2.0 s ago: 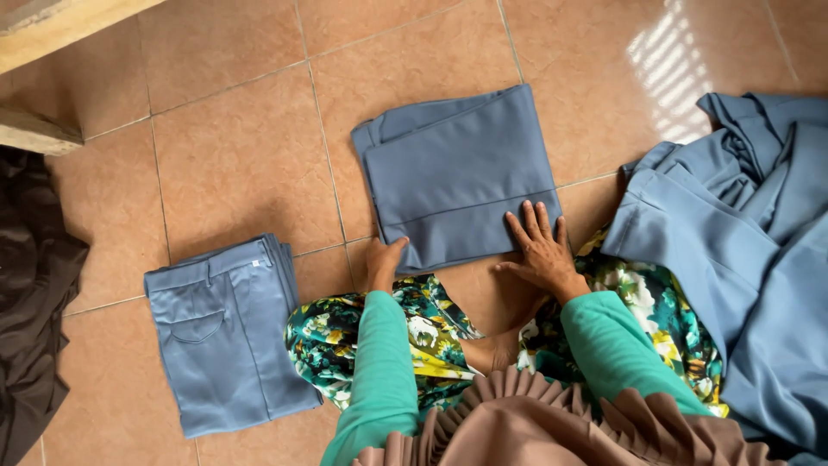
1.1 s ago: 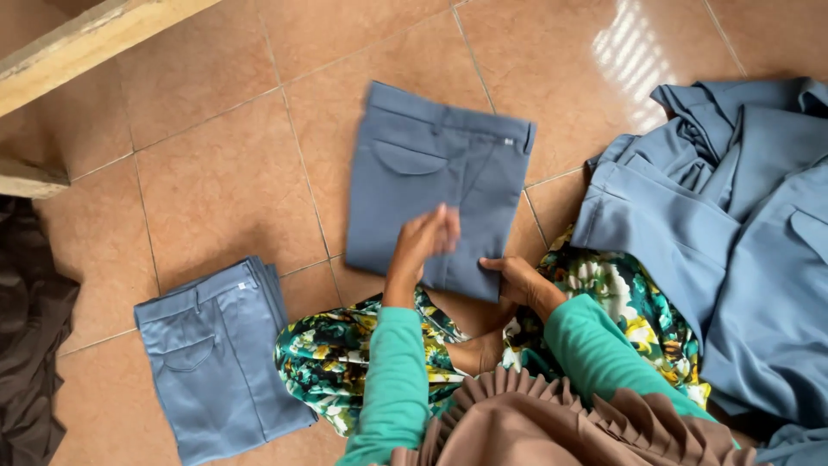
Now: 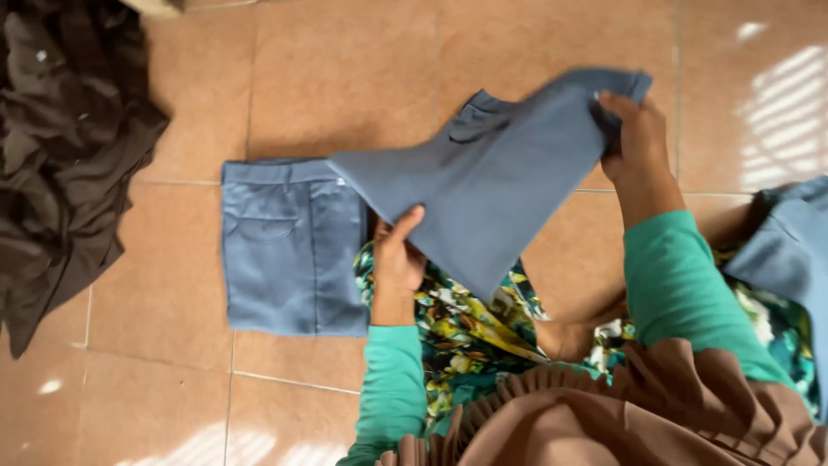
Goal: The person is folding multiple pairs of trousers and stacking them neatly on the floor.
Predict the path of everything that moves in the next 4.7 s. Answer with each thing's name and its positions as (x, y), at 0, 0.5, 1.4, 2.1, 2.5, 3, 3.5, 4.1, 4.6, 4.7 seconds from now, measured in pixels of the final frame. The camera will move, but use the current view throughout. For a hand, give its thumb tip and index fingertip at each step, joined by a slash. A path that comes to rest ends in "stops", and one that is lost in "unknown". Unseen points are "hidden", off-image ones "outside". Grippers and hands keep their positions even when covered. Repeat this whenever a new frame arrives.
blue-grey trousers: (498, 175) (271, 243) (265, 239) (307, 228) stops
left hand: (420, 213)/(409, 201) (286, 320)/(272, 317) (320, 270)/(280, 260) (429, 177)/(409, 154) (597, 186)/(606, 150) outside outside outside (770, 97)/(737, 111) (736, 96)/(711, 110)
right hand: (595, 96)/(607, 85) (336, 171)/(342, 151) (353, 182)/(342, 141) (469, 165)/(481, 127) (652, 178)/(687, 151) outside outside outside outside outside

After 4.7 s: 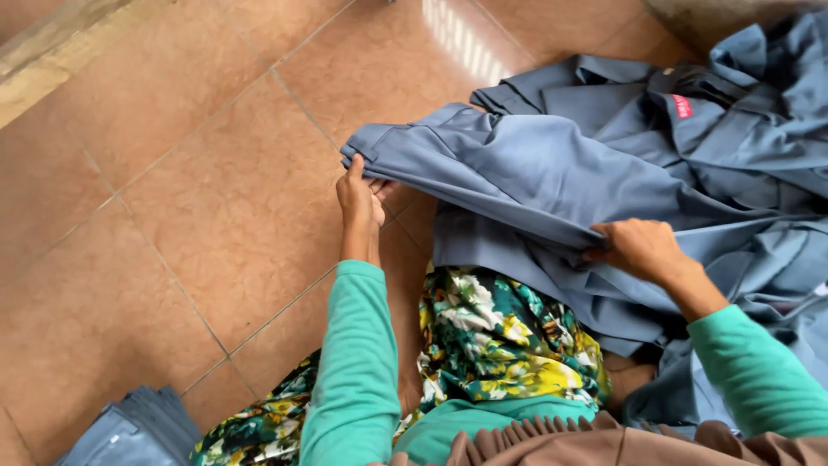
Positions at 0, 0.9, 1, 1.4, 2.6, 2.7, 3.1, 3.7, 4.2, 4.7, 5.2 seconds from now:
blue-grey trousers: (569, 181) (422, 204) (406, 199) (321, 242) (277, 259) (265, 264) (229, 306) (241, 306) (226, 302) (245, 295) (228, 309)
left hand: (355, 150)/(364, 158) (155, 330)/(166, 330) (147, 347)/(164, 344) (155, 345)/(132, 367) (172, 317)/(185, 324) (141, 338)/(152, 346) (158, 366)/(114, 392) (279, 334)/(258, 323) (279, 334)/(263, 324) (279, 335)/(264, 324) (350, 358)/(360, 345)
right hand: (586, 256)/(593, 237) (425, 207)/(422, 195) (400, 199)/(396, 187) (364, 249)/(350, 235) (399, 263)/(390, 247) (379, 252)/(378, 249) (376, 288)/(377, 284) (394, 256)/(407, 232) (284, 333)/(285, 328) (383, 237)/(399, 211) (361, 240)/(369, 222)

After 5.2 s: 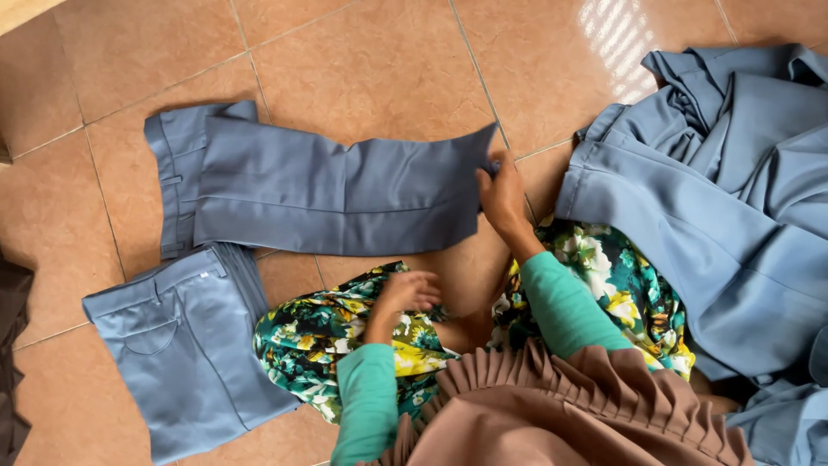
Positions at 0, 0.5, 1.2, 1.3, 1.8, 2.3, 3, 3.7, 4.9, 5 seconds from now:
blue-grey trousers: (330, 192) (347, 171) (343, 179) (342, 179) (342, 166) (343, 177) (352, 180) (442, 145) (394, 159) (426, 159)
left hand: (419, 280)/(431, 272) (325, 231)/(348, 211) (363, 238)/(370, 242) (356, 232)/(364, 241) (277, 175)/(276, 180) (329, 222)/(321, 226) (332, 217)/(329, 220) (504, 216)/(504, 191) (411, 216)/(409, 201) (454, 213)/(453, 200)
right hand: (478, 169)/(492, 154) (531, 158)/(540, 131) (526, 229)/(525, 200) (522, 233)/(519, 206) (545, 78)/(548, 36) (533, 194)/(526, 176) (521, 193)/(548, 177) (635, 45)/outside (521, 142)/(529, 124) (522, 117)/(533, 87)

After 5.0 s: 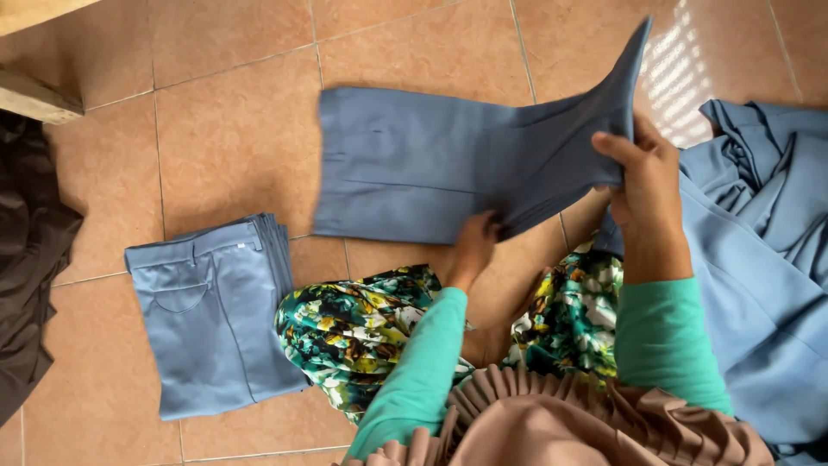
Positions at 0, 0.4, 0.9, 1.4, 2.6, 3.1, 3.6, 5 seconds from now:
blue-grey trousers: (479, 166) (493, 181) (483, 182) (445, 202) (456, 210) (286, 228) (200, 323) (239, 267)
left hand: (493, 225)/(493, 212) (401, 198)/(421, 209) (427, 237)/(397, 233) (401, 242)/(406, 234) (436, 253)/(426, 253) (252, 273)/(248, 258) (235, 397)/(219, 393) (350, 210)/(320, 191)
right hand: (590, 138)/(605, 110) (454, 215)/(459, 181) (508, 273)/(517, 216) (516, 272)/(494, 223) (534, 198)/(524, 208) (385, 99)/(386, 89) (258, 244)/(261, 221) (370, 209)/(371, 174)

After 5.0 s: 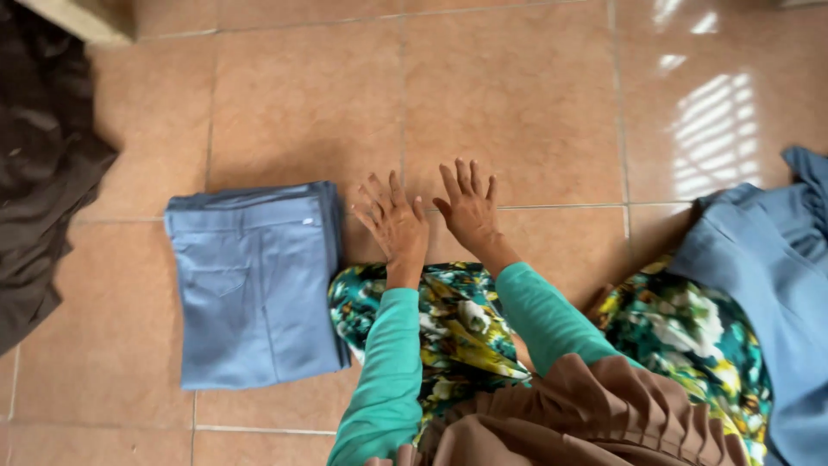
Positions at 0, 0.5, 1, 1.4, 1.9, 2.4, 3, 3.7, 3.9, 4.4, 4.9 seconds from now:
blue-grey trousers: hidden outside outside outside outside outside outside outside outside (796, 302) (720, 257)
left hand: (416, 196)/(391, 172) (600, 205)/(597, 166) (817, 324)/outside outside outside (782, 363)/outside outside (691, 228)/(693, 217) (623, 218)/(633, 203) (643, 211)/(610, 196) (500, 146)/(479, 148)
right hand: (434, 200)/(442, 164) (614, 201)/(646, 173) outside outside outside outside outside outside (747, 238)/(758, 232) (675, 282)/(696, 260) (663, 241)/(659, 231)

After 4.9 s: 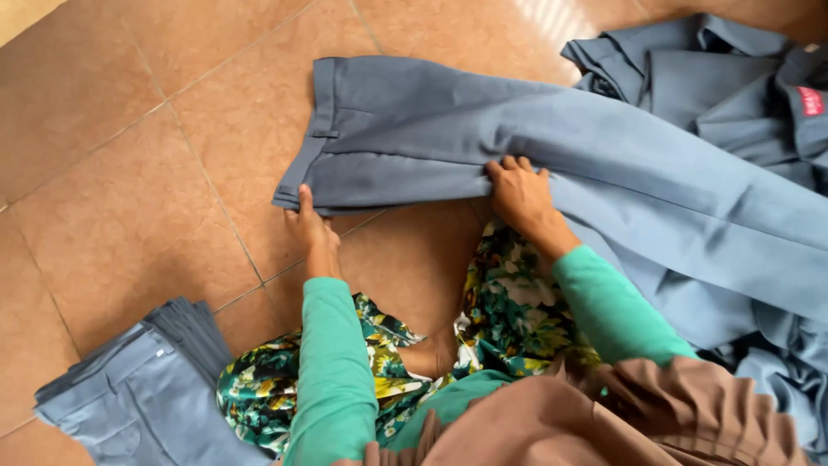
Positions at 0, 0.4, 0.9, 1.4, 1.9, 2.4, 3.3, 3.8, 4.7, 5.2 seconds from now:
blue-grey trousers: (569, 162) (476, 152) (443, 168) (369, 180) (334, 197) (329, 188) (302, 200) (308, 205) (312, 186) (383, 168)
left hand: (303, 179)/(295, 187) (222, 239)/(213, 255) (297, 248)/(323, 249) (217, 251)/(245, 252) (278, 254)/(276, 265) (284, 228)/(289, 241) (239, 246)/(244, 257) (187, 264)/(212, 275) (272, 236)/(283, 243) (384, 208)/(392, 205)
right hand: (497, 184)/(491, 175) (411, 207)/(390, 186) (369, 231)/(361, 221) (420, 220)/(403, 209) (479, 152)/(475, 135) (516, 116)/(531, 108) (405, 100)/(406, 82) (467, 198)/(476, 188) (469, 131)/(484, 91) (605, 60)/(624, 12)

